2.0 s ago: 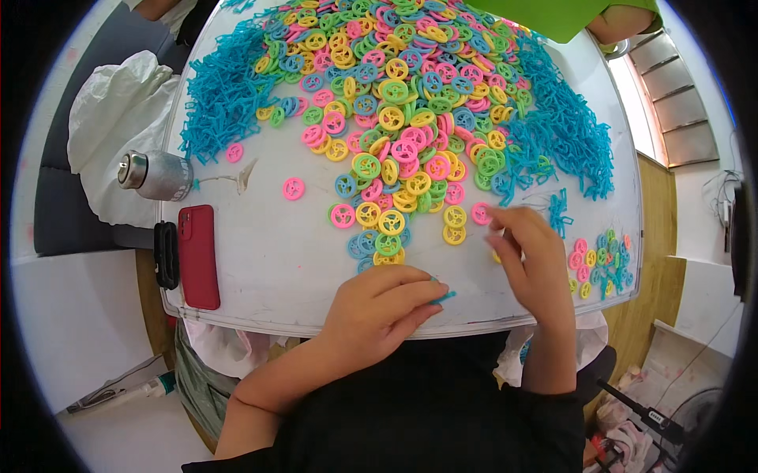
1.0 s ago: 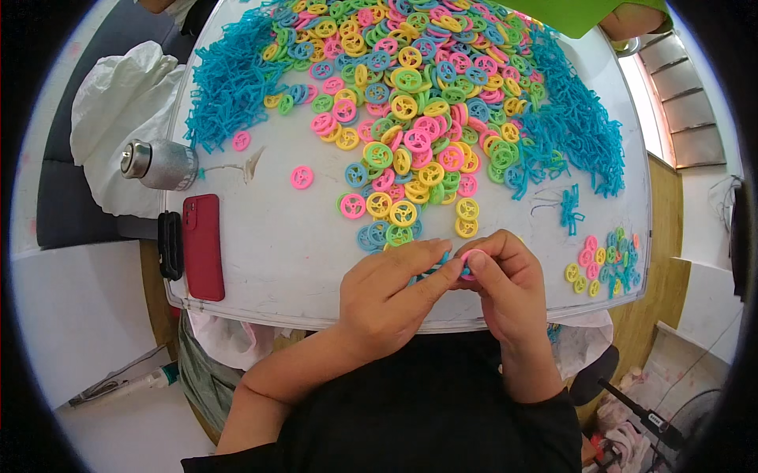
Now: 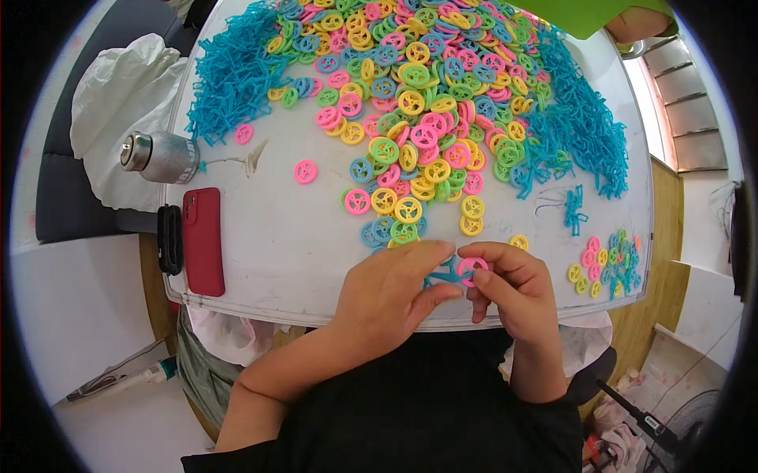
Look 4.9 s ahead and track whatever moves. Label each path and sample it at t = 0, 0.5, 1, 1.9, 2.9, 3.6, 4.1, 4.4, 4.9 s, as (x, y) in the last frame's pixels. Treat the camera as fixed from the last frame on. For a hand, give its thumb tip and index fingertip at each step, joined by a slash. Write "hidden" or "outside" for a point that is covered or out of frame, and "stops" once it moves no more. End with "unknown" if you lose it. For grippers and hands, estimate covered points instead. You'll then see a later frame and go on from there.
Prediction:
blue plastic toy frame: (445, 276) (438, 279) (446, 264) (454, 278) (467, 285) hidden hidden hidden hidden
pink plastic wheel: (473, 272) (459, 288) (453, 268) (459, 296) hidden hidden hidden hidden hidden
pink plastic wheel: (473, 182) (470, 184) (471, 208) (471, 262) (477, 283) (587, 257) hidden hidden hidden
blue plastic toy frame: (574, 210) (574, 210) (574, 210) (574, 210) (574, 210) (574, 210) (579, 208) (545, 242) (461, 307)
left hand: (455, 299)/(452, 263) (427, 283)/(435, 258) (435, 267)/(444, 252) (446, 283)/(447, 270) (452, 299)/(454, 282) (448, 323)/(458, 312) (444, 313)/(453, 306) (445, 307)/(456, 288) (444, 321)/(457, 299)
right hand: (475, 276)/(463, 251) (492, 199)/(484, 183) (500, 212)/(496, 193) (475, 263)/(473, 256) (476, 291)/(468, 269) (580, 246)/(587, 244) (589, 213)/(585, 205) (553, 262)/(548, 242) (489, 290)/(489, 271)

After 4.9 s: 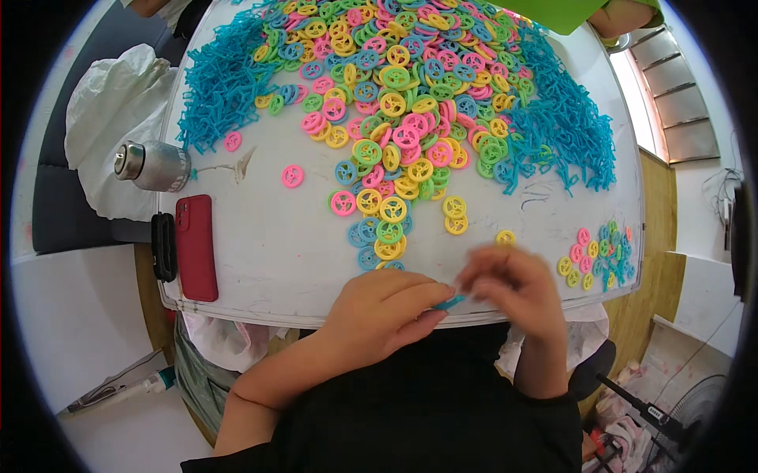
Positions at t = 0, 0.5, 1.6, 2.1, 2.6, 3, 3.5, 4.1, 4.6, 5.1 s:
blue plastic toy frame: (448, 302) (409, 283) (427, 285) (425, 286) (441, 315) (437, 302) (448, 297) (444, 293) (437, 296) (533, 376)
yellow plastic wheel: (456, 223) (461, 232) (452, 281) (447, 285) (462, 310) (454, 309) (465, 314) (458, 302) (433, 312) hidden
yellow plastic wheel: (506, 239) (506, 239) (506, 239) (506, 239) (506, 239) (506, 240) (461, 283) (463, 280) (449, 291) hidden
left hand: (434, 317)/(444, 294) (413, 291)/(419, 273) (434, 295)/(432, 266) (432, 302)/(430, 269) (416, 336)/(437, 327) (417, 303)/(434, 284) (437, 291)/(442, 277) (432, 298)/(431, 285) (426, 299)/(424, 287) (450, 358)/(465, 316)
right hand: (477, 286)/(477, 267) (462, 242)/(473, 225) (458, 281)/(456, 256) (451, 296)/(444, 270) (466, 306)/(451, 287) (512, 249)/(516, 226) (460, 289)/(457, 276) (453, 287)/(451, 262) (438, 305)/(449, 274) (545, 368)/(539, 352)

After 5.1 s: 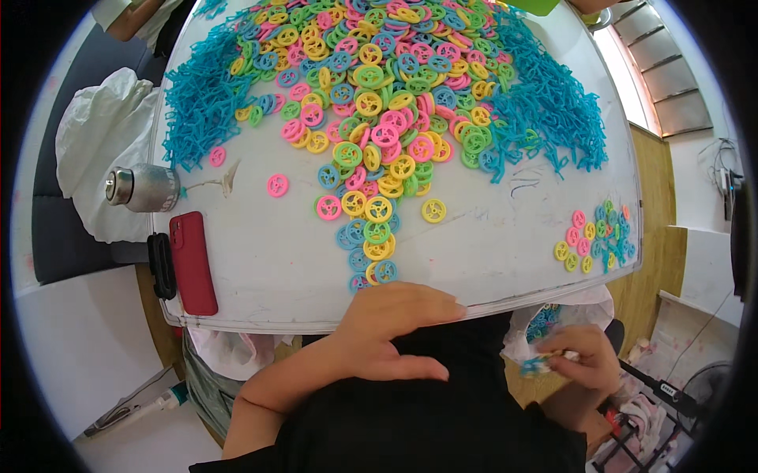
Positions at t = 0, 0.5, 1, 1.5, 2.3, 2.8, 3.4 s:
blue plastic toy frame: hidden hidden (444, 276) (424, 276) (417, 274) (416, 283) (439, 289)
yellow plastic wheel: (434, 210) (434, 210) (434, 210) (432, 210) (441, 261) (439, 275) (460, 281)
left hand: (446, 353)/(457, 310) (426, 305)/(435, 298) (440, 295)/(446, 268) (418, 289)/(422, 272) (416, 284)/(424, 267) (425, 294)/(413, 262) (427, 322)/(437, 311)
right hand: (548, 356)/(541, 340) (526, 220)/(526, 202) (469, 289)/(468, 278) (440, 217)/(443, 194) (444, 258)/(442, 255) (444, 292)/(432, 257) (467, 284)/(454, 264)

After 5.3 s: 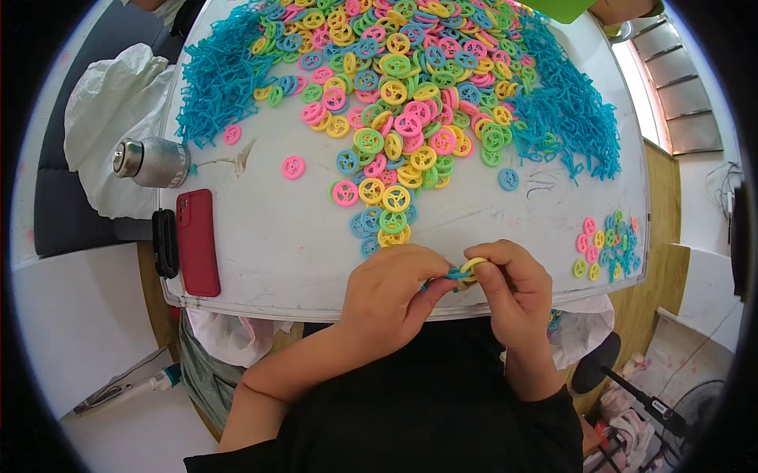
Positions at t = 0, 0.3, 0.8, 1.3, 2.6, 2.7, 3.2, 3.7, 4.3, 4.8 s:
blue plastic toy frame: (455, 276) (452, 285) (445, 282) (542, 350) hidden hidden hidden hidden hidden hidden
yellow plastic wheel: (463, 284) (447, 303) (442, 301) hidden hidden hidden hidden hidden hidden hidden
blue plastic toy frame: hidden hidden hidden hidden hidden hidden (531, 143) (491, 229) (449, 261) (429, 251)
left hand: (447, 281)/(448, 272) (444, 288)/(442, 278) (443, 285)/(440, 269) (461, 375)/(480, 328) (343, 234)/(344, 217) (350, 232)/(352, 216) (352, 230)/(356, 217) (402, 257)/(404, 234) (440, 271)/(440, 250) (436, 265)/(445, 238)
right hand: (473, 272)/(470, 259) (470, 280)/(474, 247) (460, 288)/(465, 252) (556, 355)/(553, 339) (524, 158)/(526, 132) (522, 151)/(524, 126) (544, 148)/(546, 134) (512, 237)/(513, 220) (473, 269)/(473, 253) (500, 198)/(501, 190)

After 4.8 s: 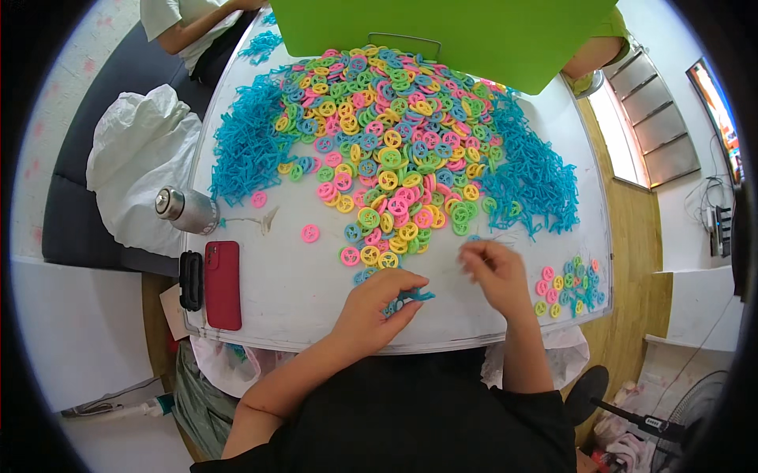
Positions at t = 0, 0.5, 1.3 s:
blue plastic toy frame: (411, 298) (416, 285) (428, 272)
green plastic wheel: (459, 226) (468, 233) (448, 274)
left hand: (416, 308)/(422, 288) (416, 292)/(420, 278) (424, 286)/(426, 269)
right hand: (466, 257)/(467, 251) (465, 237)/(475, 229) (452, 273)/(441, 264)

